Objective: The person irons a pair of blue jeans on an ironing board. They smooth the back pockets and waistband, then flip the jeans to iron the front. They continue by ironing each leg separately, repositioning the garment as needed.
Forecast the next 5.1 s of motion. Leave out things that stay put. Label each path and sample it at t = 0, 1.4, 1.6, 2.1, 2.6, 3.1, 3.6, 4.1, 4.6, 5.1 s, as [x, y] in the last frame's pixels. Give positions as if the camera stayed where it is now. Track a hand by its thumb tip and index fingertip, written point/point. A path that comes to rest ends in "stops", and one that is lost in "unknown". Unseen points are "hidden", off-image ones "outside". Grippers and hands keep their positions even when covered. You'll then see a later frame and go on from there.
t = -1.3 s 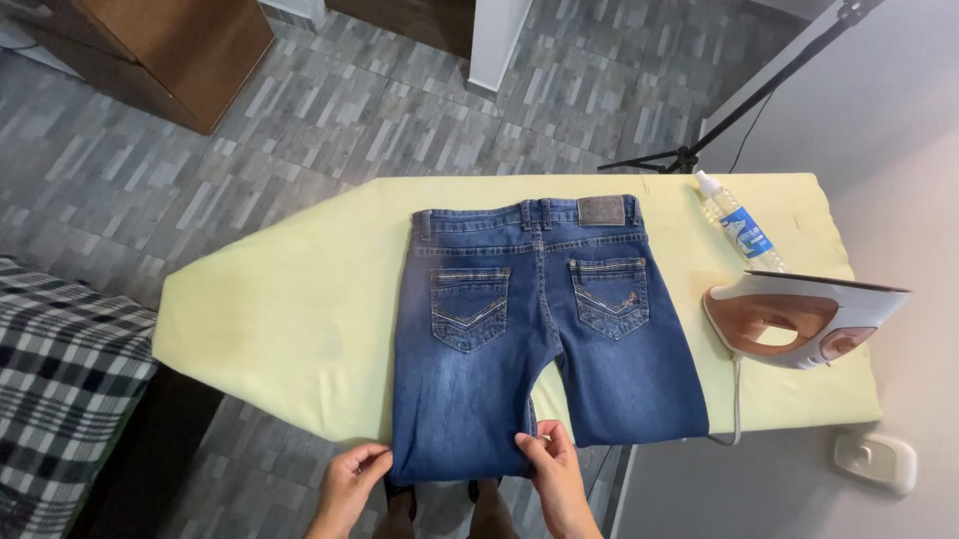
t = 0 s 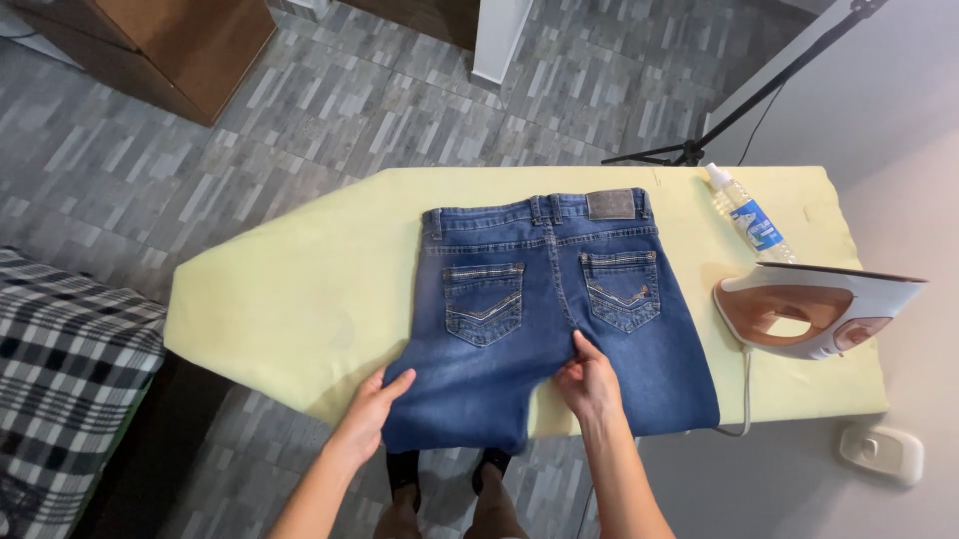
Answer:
blue jeans: [554, 314] [546, 305] [550, 300] [548, 304] [545, 305] [550, 308] [549, 304] [544, 298] [548, 308] [538, 297]
white and orange clothes iron: [809, 311] [809, 311] [809, 311] [809, 311] [809, 311] [806, 288] [492, 393] [480, 293] [454, 288] [494, 369]
left hand: [414, 371]/[409, 353] [414, 400]/[401, 394] [412, 399]/[370, 397] [445, 249]/[429, 244] [434, 245]/[425, 237] [440, 245]/[429, 237] [444, 226]/[442, 205] [438, 208]/[433, 192] [433, 201]/[430, 197] [436, 248]/[415, 235]
right hand: [575, 333]/[563, 322] [419, 362]/[451, 313] [480, 349]/[528, 306] [431, 304]/[463, 263] [694, 346]/[734, 367] [811, 310]/[819, 308] [495, 397]/[513, 404] [480, 271]/[505, 289] [448, 262]/[473, 281] [503, 353]/[516, 377]

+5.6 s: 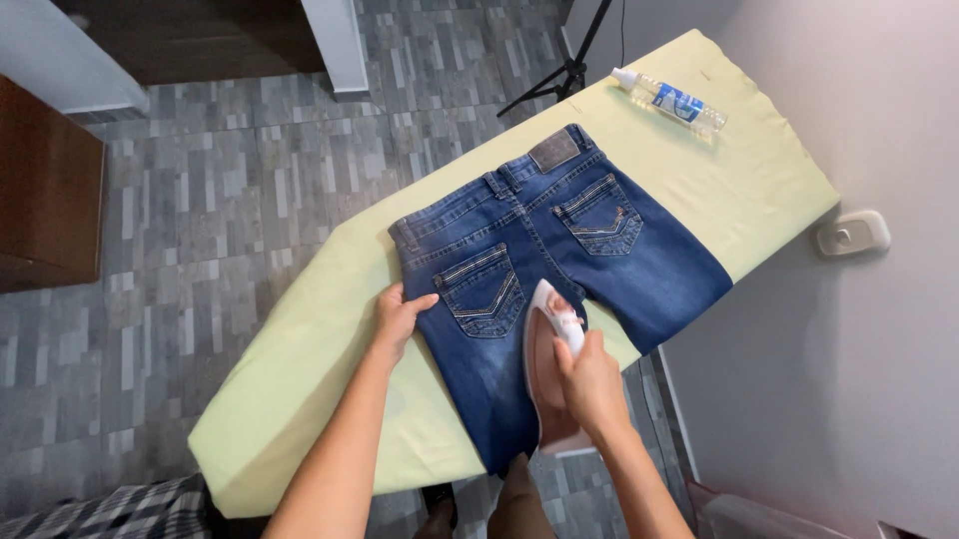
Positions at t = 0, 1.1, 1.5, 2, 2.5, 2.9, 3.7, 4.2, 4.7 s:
white and orange clothes iron: [556, 362] [489, 418] [505, 437] [527, 440] [557, 420] [559, 372] [490, 305] [483, 293] [563, 388]
left hand: [436, 298]/[429, 285] [426, 288]/[421, 285] [426, 289]/[420, 289] [426, 289]/[422, 287] [426, 288]/[417, 292] [427, 289]/[421, 291] [422, 285]/[417, 293] [421, 284]/[418, 294] [422, 282]/[404, 298]
right hand: [560, 342]/[579, 355] [490, 417]/[499, 388] [507, 437]/[516, 411] [522, 439]/[541, 420] [559, 417]/[582, 421] [554, 357]/[580, 368] [485, 291]/[509, 294] [472, 274]/[497, 275] [564, 375]/[585, 386]

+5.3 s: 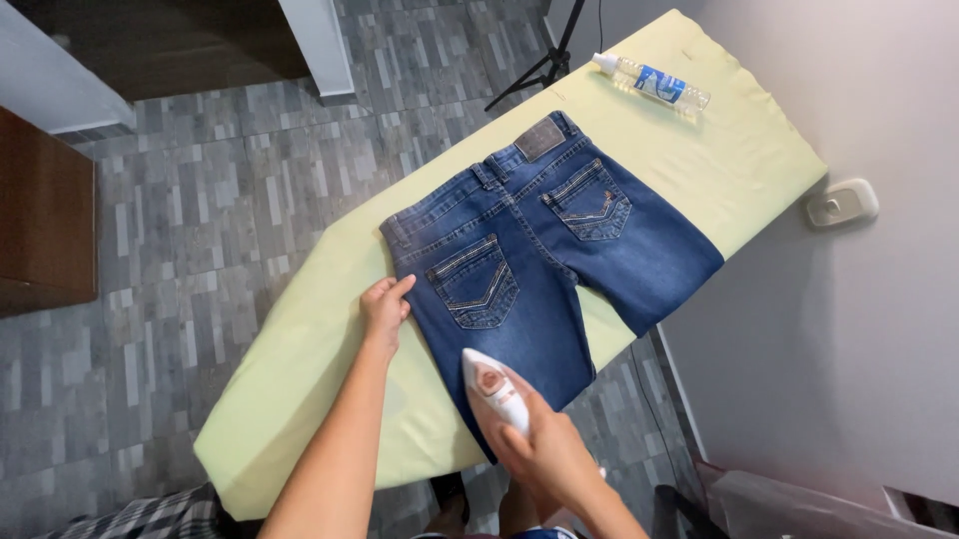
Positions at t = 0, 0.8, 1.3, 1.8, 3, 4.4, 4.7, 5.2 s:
blue jeans: [539, 258] [541, 256] [543, 261] [557, 266] [703, 225] [845, 464] [841, 482] [694, 276]
white and orange clothes iron: [503, 415] [545, 378] [561, 362] [743, 289] [771, 109] stops
left hand: [414, 277]/[396, 295] [413, 276]/[395, 293] [413, 279]/[395, 290] [445, 261]/[443, 264] [710, 297]/[669, 248] outside outside [486, 298]/[436, 272]
right hand: [503, 427]/[510, 376] [548, 369]/[569, 378] [562, 356]/[585, 359] [772, 282]/[753, 272] [750, 276]/[731, 200] outside outside [826, 73]/[821, 86]

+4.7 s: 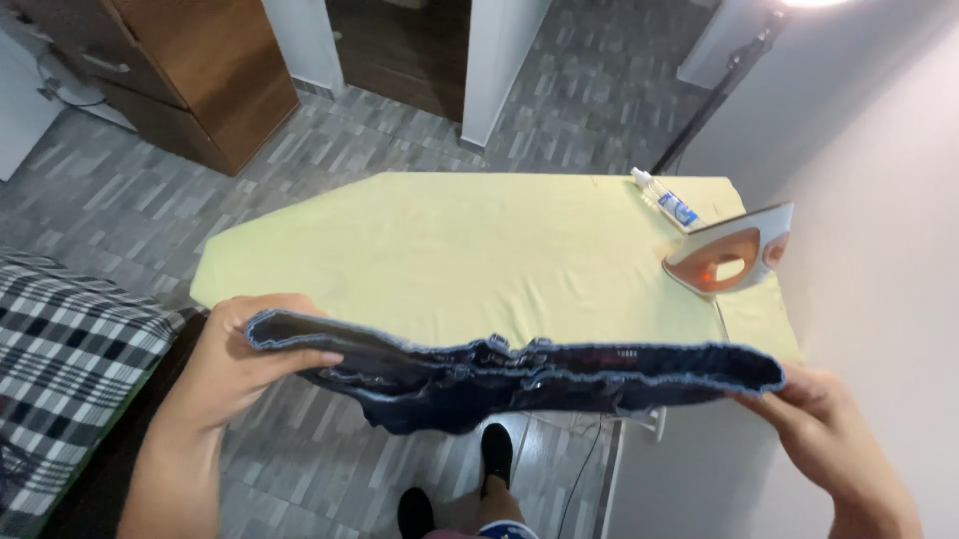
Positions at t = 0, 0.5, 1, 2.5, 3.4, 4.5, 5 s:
blue jeans: [509, 377] [515, 265] [492, 272] [491, 263] [482, 258] [480, 264] [481, 266]
white and orange clothes iron: [731, 255] [731, 255] [731, 255] [706, 233] [532, 233] [543, 233] [543, 250]
left hand: [344, 358]/[334, 351] [385, 156]/[373, 134] [382, 292]/[356, 286] [519, 278]/[509, 275] [547, 347]/[546, 356] [498, 256]/[479, 272] [499, 263]/[482, 279]
right hand: [733, 388]/[716, 385] [690, 170]/[687, 180] [595, 311]/[617, 307] [715, 235]/[718, 244] [522, 204]/[541, 214] [537, 209]/[555, 213] [533, 230]/[554, 232]

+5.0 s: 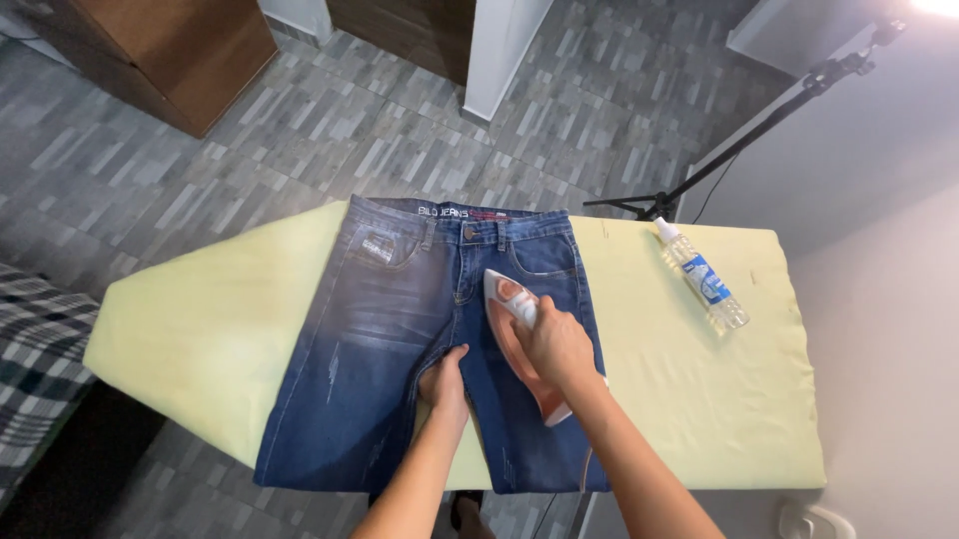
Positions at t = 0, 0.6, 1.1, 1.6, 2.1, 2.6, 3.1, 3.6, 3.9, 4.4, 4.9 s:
white and orange clothes iron: [524, 341] [547, 308] [561, 373] [556, 349] [547, 294] [546, 398] [517, 329] [534, 483] [517, 446] [564, 367] [564, 399]
left hand: [471, 339]/[452, 348] [489, 344]/[468, 334] [486, 345]/[463, 342] [488, 341]/[462, 340] [485, 344]/[467, 337] [478, 351]/[465, 342] [526, 486]/[513, 490] [470, 529]/[477, 521] [459, 446]/[451, 414] [504, 522]/[496, 508] [395, 361]/[398, 355]
right hand: [513, 321]/[541, 320] [546, 271]/[571, 284] [557, 343]/[585, 353] [556, 322]/[583, 333] [544, 258]/[568, 264] [535, 385]/[557, 388] [505, 300]/[533, 310] [525, 465]/[556, 479] [505, 424]/[540, 442] [561, 340]/[587, 355] [566, 382]/[590, 405]

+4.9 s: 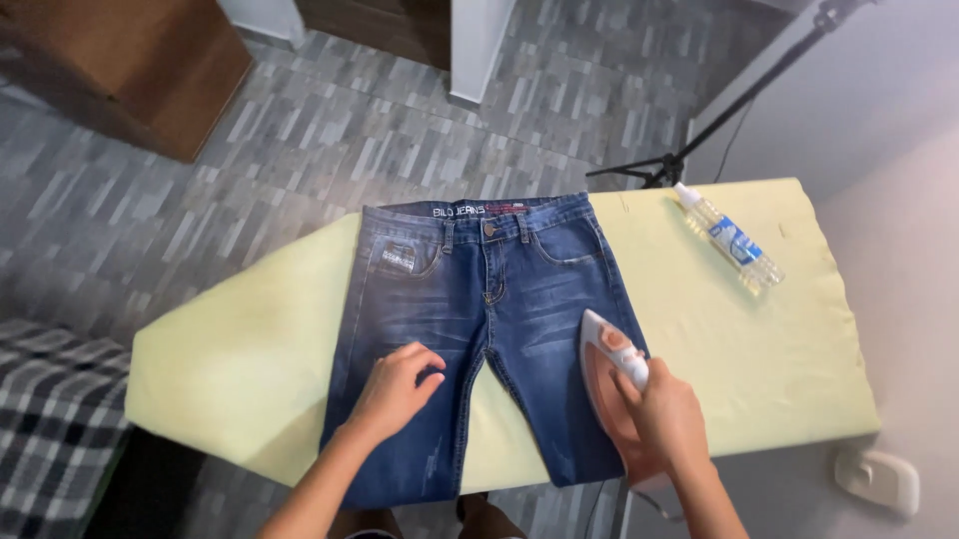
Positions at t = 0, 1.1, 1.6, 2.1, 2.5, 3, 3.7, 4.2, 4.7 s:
white and orange clothes iron: [620, 392] [699, 311] [766, 328] stops
left hand: [441, 376]/[443, 368] [363, 321]/[346, 309] [353, 319]/[337, 307] [359, 334]/[334, 333] [348, 342]/[333, 347] [349, 341]/[324, 333] [407, 442]/[413, 395] [370, 428]/[371, 404] [439, 290]/[436, 270]
right hand: [617, 374]/[644, 392] [729, 333]/[723, 300] [739, 362]/[772, 347] [475, 383]/[463, 388] [490, 341]/[500, 353] [468, 430]/[485, 429] [482, 412]/[503, 376] [738, 364]/[742, 362] [744, 358]/[794, 385]

